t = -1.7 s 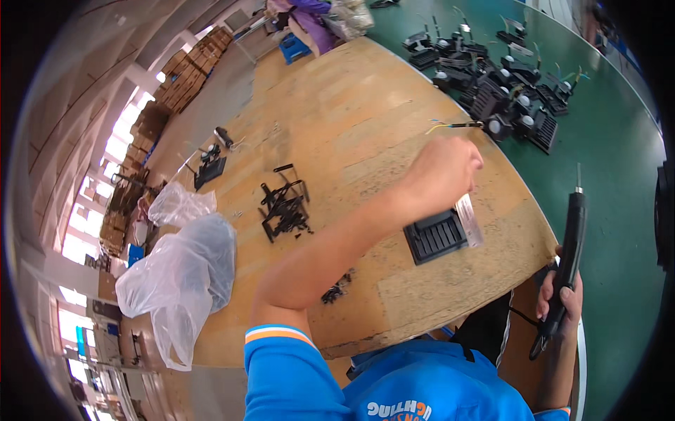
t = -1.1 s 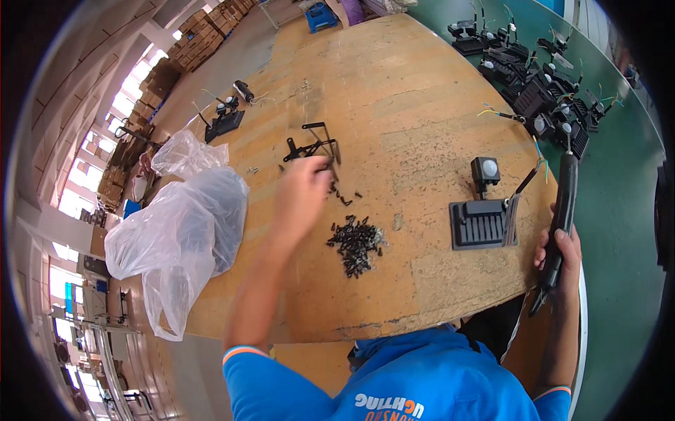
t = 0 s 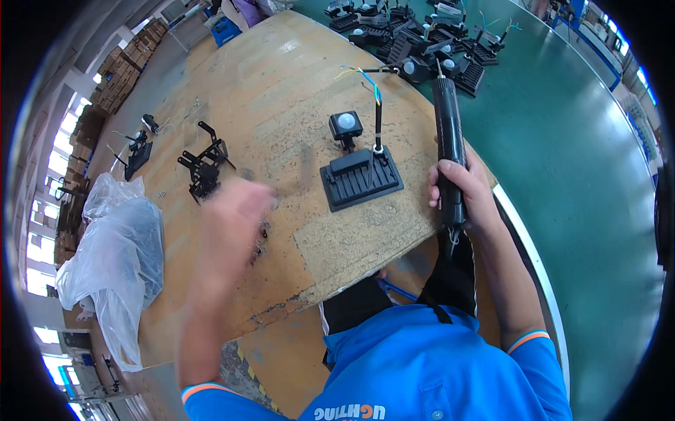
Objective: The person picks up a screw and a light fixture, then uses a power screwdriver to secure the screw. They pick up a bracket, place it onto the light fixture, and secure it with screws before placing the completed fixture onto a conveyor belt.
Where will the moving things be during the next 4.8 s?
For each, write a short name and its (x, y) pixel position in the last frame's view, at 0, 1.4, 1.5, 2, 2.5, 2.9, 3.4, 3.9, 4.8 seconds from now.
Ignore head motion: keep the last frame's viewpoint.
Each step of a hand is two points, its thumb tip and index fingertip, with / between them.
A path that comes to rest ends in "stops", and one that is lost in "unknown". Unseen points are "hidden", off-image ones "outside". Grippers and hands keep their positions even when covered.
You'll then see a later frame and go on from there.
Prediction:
black power screwdriver: (450, 149) (505, 238) (494, 242) (462, 274) (447, 274) (443, 284) (466, 271) (471, 269) (457, 270)
black floodlight fixture with sensor: (361, 177) (361, 177) (361, 177) (361, 177) (361, 177) (361, 177) (361, 177) (361, 177) (383, 176)
black U-shaped metal bracket: (295, 179) (360, 186) (360, 186) (360, 186) (360, 186) (360, 186) (360, 186) (360, 186) (367, 197)
small black screw: hidden hidden hidden (315, 198) (394, 209) (390, 230) (419, 200) (425, 192) (407, 201)
left hand: (260, 195)/(261, 189) (248, 180)/(256, 160) (234, 190)/(239, 175) (304, 203)/(312, 189) (382, 210)/(392, 207) (382, 222)/(388, 219) (297, 229)/(299, 226) (264, 230)/(261, 223) (346, 143)/(345, 144)
right hand: (441, 162)/(441, 155) (497, 302)/(489, 235) (489, 309)/(480, 244) (472, 336)/(459, 280) (462, 332)/(450, 278) (459, 337)/(447, 284) (473, 331)/(462, 279) (474, 324)/(466, 273) (469, 326)/(462, 276)

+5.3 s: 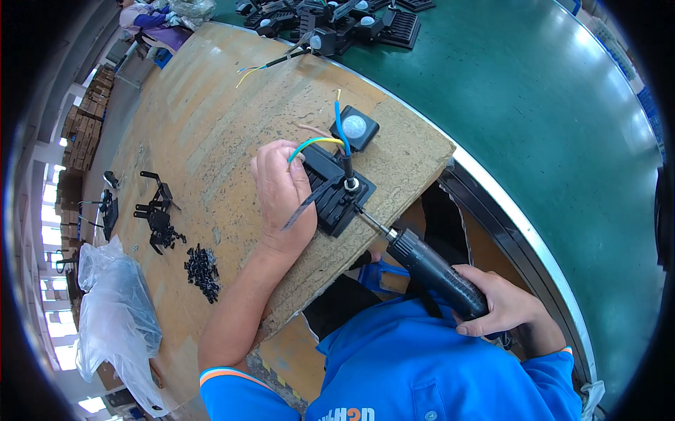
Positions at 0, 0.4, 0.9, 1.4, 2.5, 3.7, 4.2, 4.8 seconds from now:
black power screwdriver: (435, 272) (425, 270) (424, 270) (436, 273) (437, 267) (437, 269) (477, 244) (493, 231)
black floodlight fixture with sensor: (333, 189) (333, 189) (329, 189) (329, 189) (328, 189) (329, 185) (340, 192) (291, 161)
black U-shaped metal bracket: (322, 222) (301, 211) (275, 196) (297, 219) (306, 216) (319, 215) hidden hidden
left hand: (297, 160)/(297, 156) (316, 189)/(311, 181) (323, 215)/(324, 188) (270, 186)/(270, 179) (297, 157)/(298, 141) (310, 165)/(316, 149) (361, 184)/(344, 143) (332, 144)/(293, 141)
right hand: (459, 335)/(441, 277) (449, 334)/(432, 273) (449, 334)/(431, 274) (457, 336)/(441, 277) (462, 329)/(447, 267) (472, 323)/(428, 288) (495, 307)/(481, 249) (510, 294)/(492, 224)

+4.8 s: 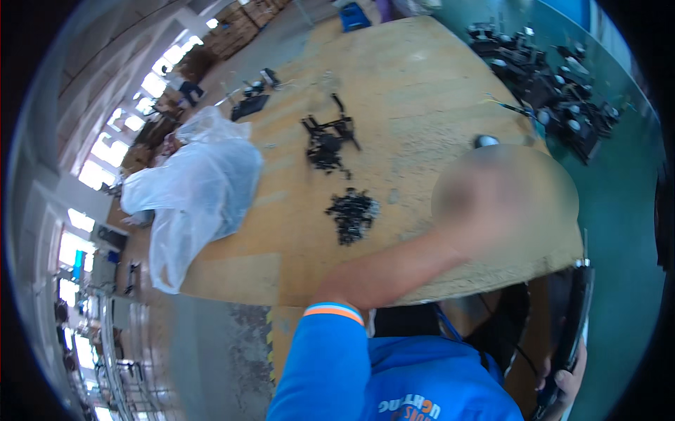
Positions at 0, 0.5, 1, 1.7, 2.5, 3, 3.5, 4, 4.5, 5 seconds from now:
black power screwdriver: (571, 326) (564, 323) (557, 312) (539, 337) (501, 345) (499, 336) (493, 333) (530, 329) (521, 330) (528, 331)
black floodlight fixture with sensor: (490, 189) (488, 201) (498, 200) (498, 200) (498, 200) (498, 200) (498, 200) (498, 200) (498, 200) (507, 204)
small black screw: hidden hidden hidden (352, 172) (479, 279) (474, 259) (467, 252) (518, 241) (504, 246) (512, 246)
left hand: (518, 199)/(494, 176) (488, 239)/(488, 198) (337, 178)/(336, 173) (351, 175)/(355, 166) (476, 270)/(479, 269) (472, 266)/(481, 263) (465, 254)/(477, 253) (376, 211)/(374, 205) (368, 203)/(365, 201) (479, 204)/(474, 205)
right hand: (560, 372)/(568, 324) (555, 365)/(562, 315) (542, 363)/(550, 300) (521, 394)/(532, 337) (494, 401)/(500, 346) (491, 396)/(494, 340) (487, 396)/(490, 339) (515, 387)/(522, 333) (508, 391)/(514, 342) (512, 389)/(520, 339)

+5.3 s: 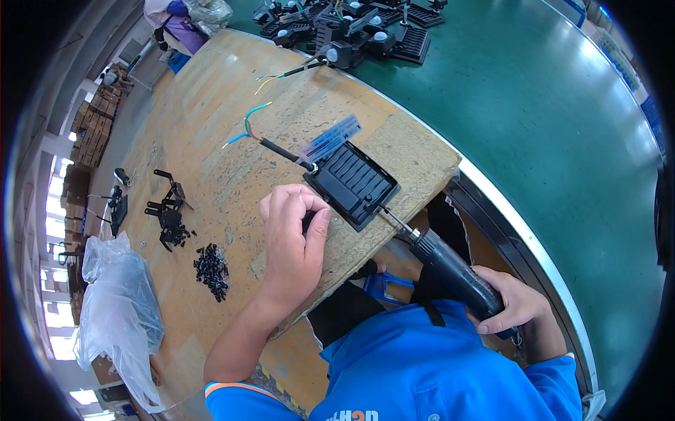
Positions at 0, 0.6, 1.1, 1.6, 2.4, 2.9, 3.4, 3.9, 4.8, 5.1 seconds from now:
black power screwdriver: (457, 274) (442, 273) (442, 274) (431, 265) (439, 264) (448, 271) (453, 273) (447, 269) (561, 200) (537, 186)
black floodlight fixture with sensor: (352, 185) (360, 181) (362, 178) (360, 178) (358, 176) (350, 177) (346, 171) (349, 172) (344, 175) (347, 28)
black U-shaped metal bracket: (373, 167) (379, 163) (379, 160) (377, 161) (374, 157) (363, 157) (361, 152) (364, 153) (367, 155) (363, 20)
small black screw: (383, 208) (371, 210) (371, 215) (363, 215) (363, 208) (372, 211) (377, 213) (369, 206) hidden hidden
left hand: (323, 212)/(320, 212) (358, 201)/(353, 199) (358, 202)/(352, 202) (354, 203)/(349, 204) (332, 207)/(350, 177) (331, 205)/(342, 182) (340, 196)/(344, 188) (339, 197)/(345, 187) (316, 210)/(310, 180) (287, 68)/(289, 65)
right hand: (477, 337)/(454, 280) (465, 334)/(442, 281) (465, 333)/(442, 278) (457, 317)/(426, 271) (465, 319)/(438, 266) (474, 334)/(448, 287) (477, 333)/(448, 285) (483, 321)/(443, 285) (580, 212)/(549, 186) (552, 198)/(527, 180)

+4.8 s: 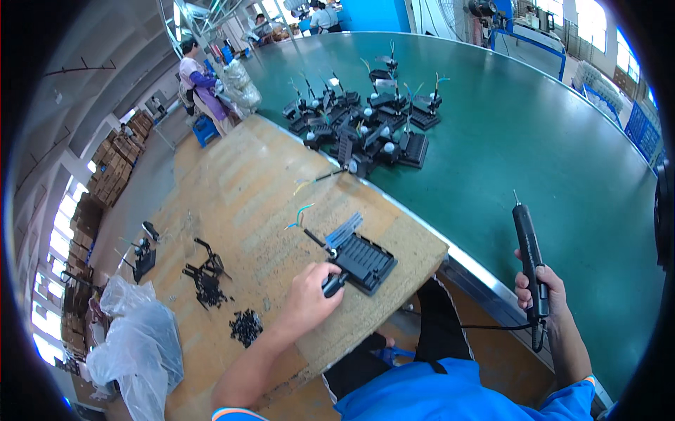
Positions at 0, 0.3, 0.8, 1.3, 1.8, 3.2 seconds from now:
black power screwdriver: (529, 261) (512, 254) (512, 254) (511, 249) (509, 254) (431, 238)
black floodlight fixture with sensor: (362, 263) (367, 161) (368, 74) (373, 71) (373, 71) hidden
black floodlight fixture with sensor: (411, 148) (411, 148) (411, 148) (411, 148) (418, 152) (326, 269)
black U-shaped metal bracket: (378, 248) (374, 157) hidden hidden hidden hidden
left hand: (340, 288)/(335, 266) (326, 188)/(325, 182) (366, 67)/(351, 58) (405, 136)/(397, 121) (413, 113)/(404, 121) (230, 296)/(228, 292)
right hand: (543, 266)/(521, 252) (522, 261)/(506, 251) (531, 271)/(500, 262) (527, 263)/(498, 253) (521, 263)/(495, 252) (427, 258)/(426, 223)

